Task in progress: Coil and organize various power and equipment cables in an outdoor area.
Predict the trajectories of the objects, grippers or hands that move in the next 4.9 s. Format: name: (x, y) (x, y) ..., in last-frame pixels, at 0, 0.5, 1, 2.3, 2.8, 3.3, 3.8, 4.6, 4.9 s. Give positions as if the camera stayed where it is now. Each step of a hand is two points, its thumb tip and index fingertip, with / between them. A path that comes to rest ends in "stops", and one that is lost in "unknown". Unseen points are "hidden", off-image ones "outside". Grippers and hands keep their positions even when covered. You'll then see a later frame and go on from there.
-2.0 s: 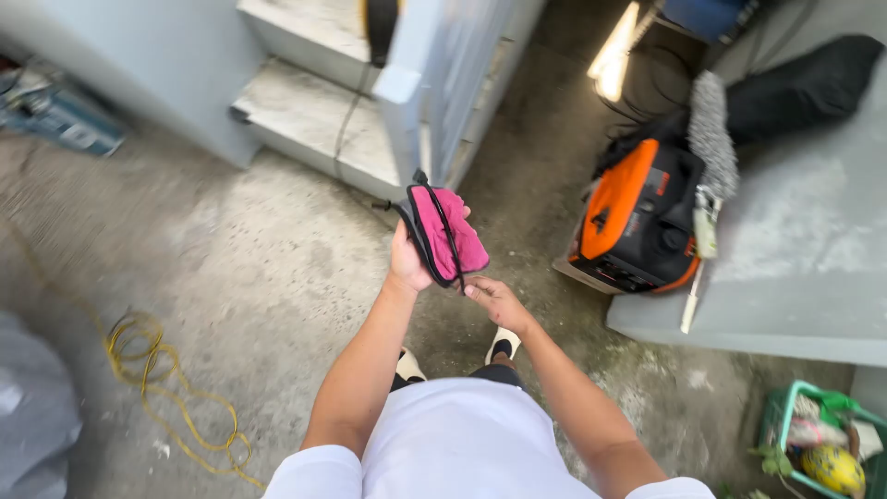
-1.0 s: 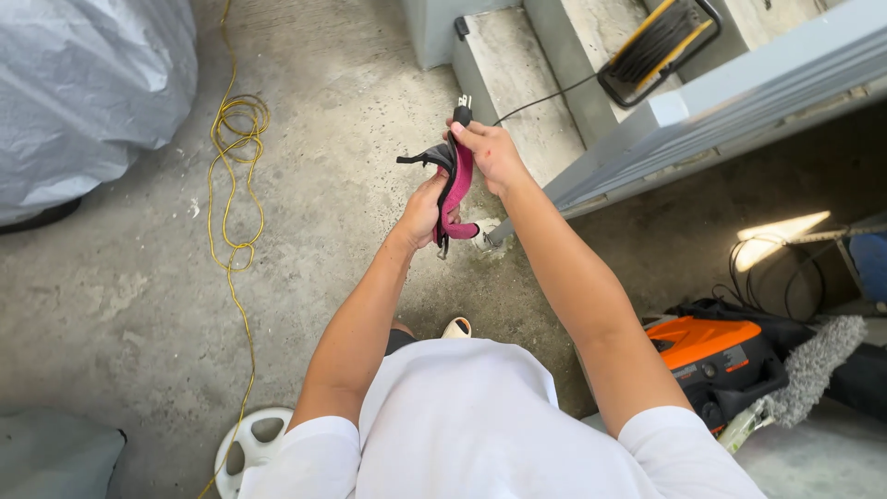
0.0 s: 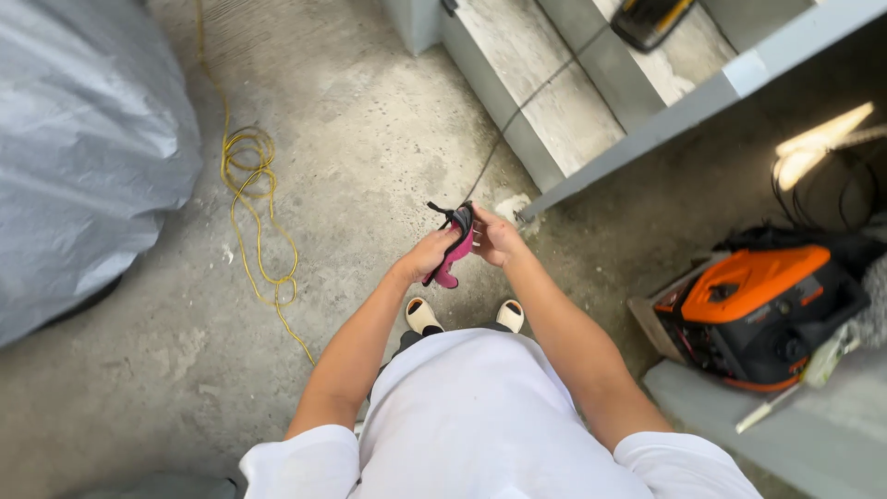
pink and gray cloth: (453, 243) (568, 267) (642, 254) (673, 116) (672, 134) (647, 96) (671, 161) (658, 190) (633, 219)
black extension cord: (467, 208) (643, 259) (682, 258) (716, 170) (693, 167) (809, 145) (775, 169) (758, 233) (770, 302)
left hand: (459, 228)/(465, 246) (576, 266)/(571, 273) (655, 251)/(642, 258) (689, 108)/(675, 130) (680, 124)/(668, 142) (661, 83)/(656, 101) (680, 158)/(667, 164) (656, 193)/(644, 198) (632, 222)/(612, 222)
right hand: (473, 205)/(459, 217) (712, 250)/(698, 248) (704, 263)/(675, 250) (722, 224)/(713, 211) (716, 157)/(701, 158) (839, 230)/(825, 226) (793, 163)/(771, 145) (774, 225)/(776, 216) (792, 307)/(800, 301)

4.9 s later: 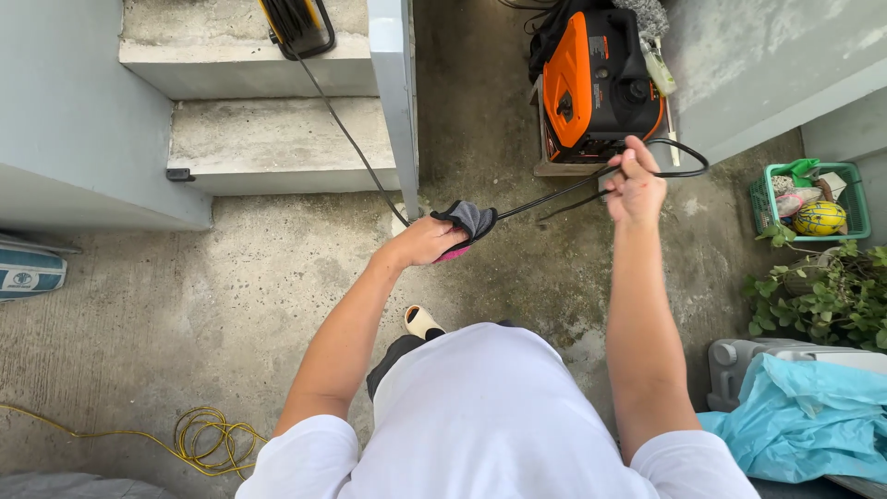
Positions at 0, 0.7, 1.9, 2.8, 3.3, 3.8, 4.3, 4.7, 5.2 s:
pink and gray cloth: (466, 226) (478, 254) (396, 219) (419, 204) (366, 177) (367, 120) (397, 118) (463, 172) (519, 206)
black extension cord: (610, 172) (635, 243) (641, 241) (460, 198) (497, 171) (604, 200) (487, 163) (499, 154) (577, 247)
left hand: (466, 234)/(459, 239) (481, 259)/(481, 254) (399, 223)/(393, 234) (415, 216)/(414, 217) (359, 184)/(358, 189) (355, 125)/(350, 132) (387, 124)/(378, 130) (458, 177)/(460, 180) (515, 210)/(515, 210)
right hand: (628, 149)/(628, 137) (629, 214)/(624, 202) (641, 243)/(649, 244) (461, 172)/(449, 184) (537, 144)/(503, 161) (752, 244)/(707, 234) (466, 166)/(475, 166) (489, 155)/(486, 160) (574, 234)/(577, 239)

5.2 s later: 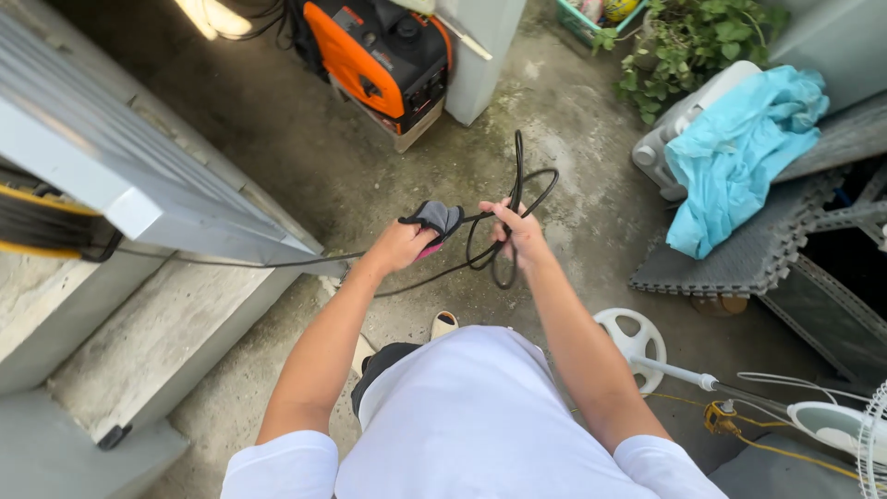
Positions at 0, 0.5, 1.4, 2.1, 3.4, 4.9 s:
pink and gray cloth: (435, 225) (397, 256) (381, 220) (345, 245) (355, 223) (362, 229)
black extension cord: (509, 215) (555, 213) (441, 208) (467, 184) (393, 214) (501, 202)
left hand: (436, 232)/(435, 229) (396, 262)/(384, 267) (379, 218)/(386, 228) (343, 249)/(340, 258) (359, 224)/(362, 226) (365, 232)/(368, 241)
right hand: (497, 207)/(503, 207) (570, 176)/(570, 187) (424, 211)/(429, 186) (461, 161)/(466, 153) (383, 220)/(387, 219) (515, 174)/(511, 178)

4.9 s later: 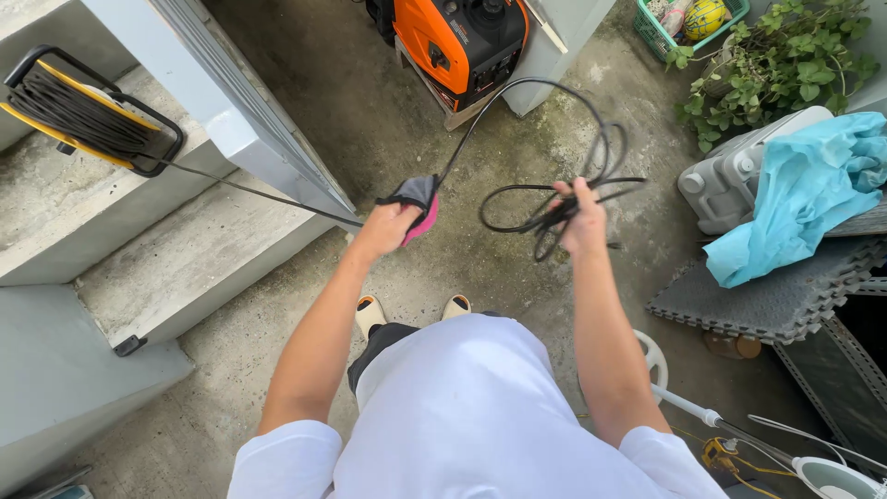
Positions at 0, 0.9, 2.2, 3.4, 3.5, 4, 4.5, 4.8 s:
pink and gray cloth: (417, 204) (355, 234) (388, 197) (365, 226) (356, 220) (406, 197) (345, 226) (312, 221)
black extension cord: (561, 205) (466, 194) (427, 195) (716, 204) (702, 200) (455, 198) (450, 196) (528, 185)
left hand: (420, 207)/(419, 218) (353, 244)/(345, 250) (389, 204)/(387, 209) (361, 232)/(351, 241) (360, 226)/(350, 237) (407, 210)/(404, 222) (339, 241)/(339, 247) (305, 236)/(305, 243)
right hand: (581, 180)/(574, 184) (484, 164)/(486, 171) (423, 178)/(424, 188) (765, 183)/(766, 183) (731, 182)/(733, 180) (466, 177)/(456, 177) (470, 176)/(478, 169) (570, 162)/(578, 161)

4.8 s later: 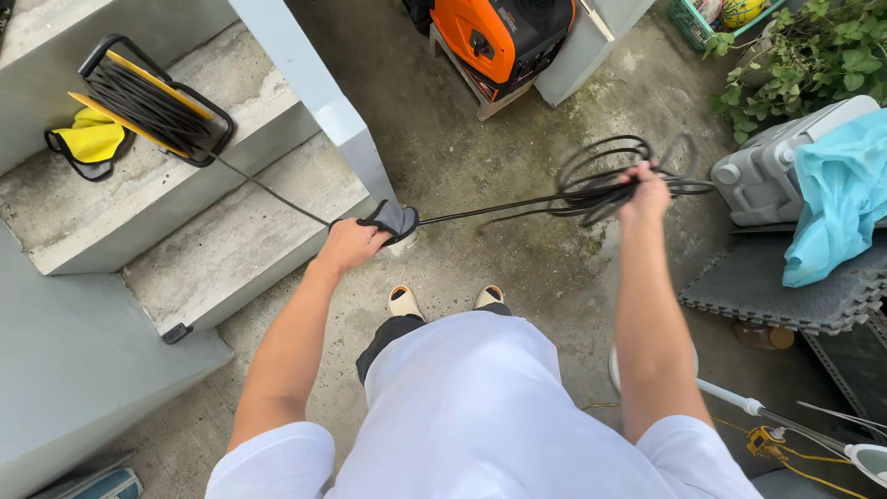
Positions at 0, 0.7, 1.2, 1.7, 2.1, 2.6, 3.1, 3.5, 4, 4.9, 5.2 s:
pink and gray cloth: (392, 222) (456, 189) (474, 212) (461, 218) (430, 213) (405, 226) (446, 193) (450, 216) (423, 219) (427, 193) (426, 185)
black extension cord: (613, 186) (638, 172) (486, 199) (505, 190) (601, 181) (792, 195) (522, 194) (468, 191) (541, 175) (704, 171) (567, 188)
left hand: (388, 237)/(384, 244) (457, 192)/(452, 202) (476, 222)/(466, 228) (458, 233)/(446, 243) (427, 225)/(414, 236) (406, 229)/(397, 237) (437, 185)/(447, 200) (454, 222)/(452, 224) (421, 228)/(413, 233) (427, 192)/(422, 208) (425, 181)/(430, 197)
right hand: (644, 162)/(652, 160) (633, 163)/(639, 153) (493, 176)/(485, 172) (504, 187)/(513, 168) (609, 165)/(621, 158) (798, 174)/(813, 169) (523, 183)/(528, 164) (474, 173)/(476, 161) (552, 151)/(562, 151) (698, 162)/(717, 137) (568, 178)/(569, 157)

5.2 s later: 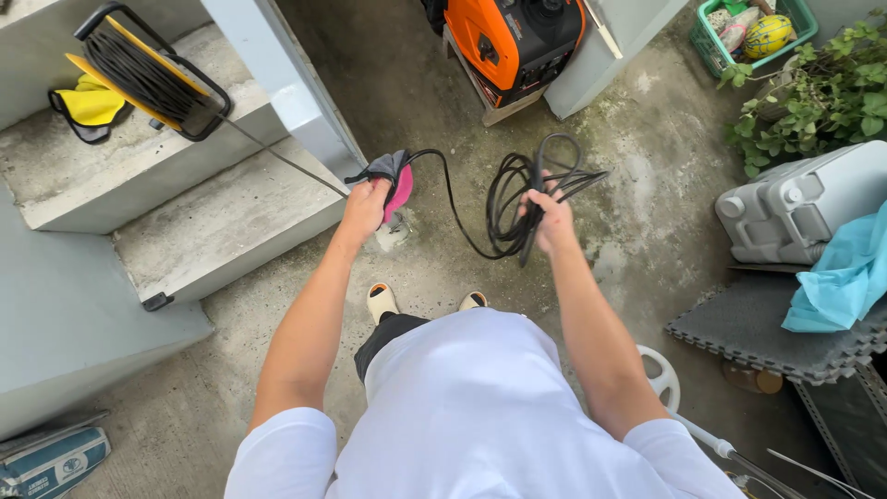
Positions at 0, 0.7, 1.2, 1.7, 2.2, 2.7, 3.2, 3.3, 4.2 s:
pink and gray cloth: (391, 182) (401, 226) (395, 217) (370, 249) (416, 200) (383, 209) (390, 223) (402, 219) (425, 187)
black extension cord: (531, 201) (419, 209) (498, 206) (742, 257) (585, 216) (452, 211) (472, 207) (505, 204) (635, 214)
left hand: (388, 177)/(394, 194) (397, 242)/(394, 248) (388, 228)/(374, 239) (368, 259)/(354, 267) (410, 192)/(423, 199) (371, 199)/(384, 216) (385, 231)/(381, 236) (395, 228)/(380, 236) (423, 179)/(428, 198)
right hand: (533, 192)/(541, 171) (412, 196)/(414, 190) (503, 193)/(520, 177) (767, 231)/(772, 235) (585, 208)/(600, 187) (453, 200)/(467, 181) (489, 189)/(498, 184) (518, 190)/(533, 178) (640, 210)/(659, 192)

